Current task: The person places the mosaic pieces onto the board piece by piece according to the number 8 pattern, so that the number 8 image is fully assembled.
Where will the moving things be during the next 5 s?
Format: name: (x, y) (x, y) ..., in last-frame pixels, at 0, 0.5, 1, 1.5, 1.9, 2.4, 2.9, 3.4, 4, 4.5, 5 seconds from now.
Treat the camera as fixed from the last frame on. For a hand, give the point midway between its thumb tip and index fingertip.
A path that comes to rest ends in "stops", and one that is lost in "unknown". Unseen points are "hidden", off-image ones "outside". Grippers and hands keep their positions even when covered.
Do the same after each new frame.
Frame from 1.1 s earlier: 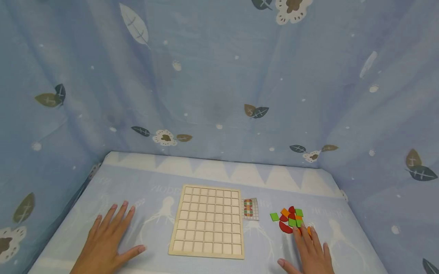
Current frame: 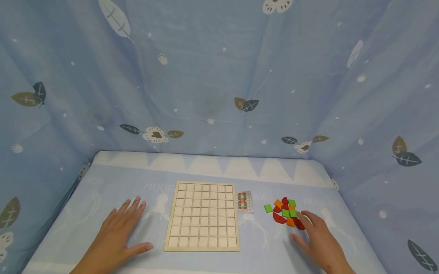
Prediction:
orange square tile: (291, 222) (291, 222) (291, 222) (291, 222) (289, 221) (267, 204) (223, 186) (206, 185) stops
left hand: (147, 224) (164, 227) (169, 229) (170, 230) unknown
right hand: (292, 229) (290, 228) (289, 227) (289, 227) (288, 225) (266, 207) (222, 190) (205, 188) (204, 188) (210, 189) (243, 192)

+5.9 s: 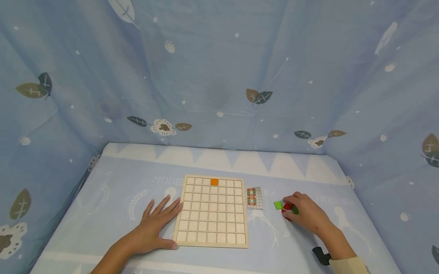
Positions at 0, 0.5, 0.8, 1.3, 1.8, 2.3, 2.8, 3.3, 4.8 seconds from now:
red quarter-circle tile: (287, 206) (287, 205) (288, 205) (288, 206) (288, 205) (289, 203) (253, 183) (227, 179) (222, 182)
right hand: (281, 209) (279, 209) (280, 209) (283, 210) (284, 208) (289, 204) (252, 182) (225, 178) (236, 179)

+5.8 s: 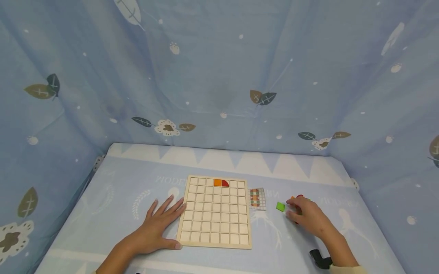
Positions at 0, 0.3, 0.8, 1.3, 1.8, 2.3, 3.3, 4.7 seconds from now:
green square tile: (281, 206) (281, 206) (280, 208) (271, 199) (232, 186) (225, 187) stops
right hand: (284, 209) (278, 209) (282, 212) (273, 200) (233, 186) (226, 185) (243, 187) (294, 217)

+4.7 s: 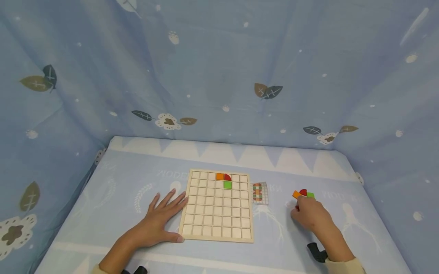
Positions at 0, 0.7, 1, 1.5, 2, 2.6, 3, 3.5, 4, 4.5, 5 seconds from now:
red quarter-circle tile: (297, 208) (277, 199) (254, 195) (229, 193) stops
right hand: (297, 213) (278, 200) (255, 193) (230, 190) (228, 192) (227, 193) (236, 195) (280, 195) (311, 198) (298, 198) (298, 198)

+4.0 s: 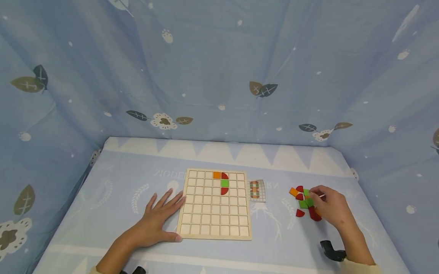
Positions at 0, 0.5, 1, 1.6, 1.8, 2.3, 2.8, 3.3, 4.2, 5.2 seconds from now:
orange square tile: (294, 192) (294, 192) (293, 191) (272, 187) (253, 185) (222, 185) (216, 190) stops
right hand: (307, 194) (294, 195) (295, 195) (274, 187) (255, 185) (222, 185) (215, 189) (214, 189) (233, 181) (303, 194)

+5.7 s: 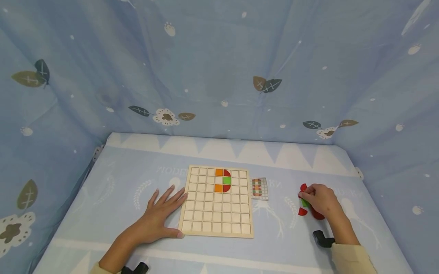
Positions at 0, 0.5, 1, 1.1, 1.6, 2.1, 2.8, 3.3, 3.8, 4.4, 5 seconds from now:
red quarter-circle tile: (301, 195) (298, 193) (276, 186) (266, 185) (220, 187) (209, 187) stops
right hand: (302, 197) (300, 195) (276, 187) (267, 185) (220, 185) (208, 185) (209, 189) (245, 186) (283, 182) (312, 192) (313, 200)

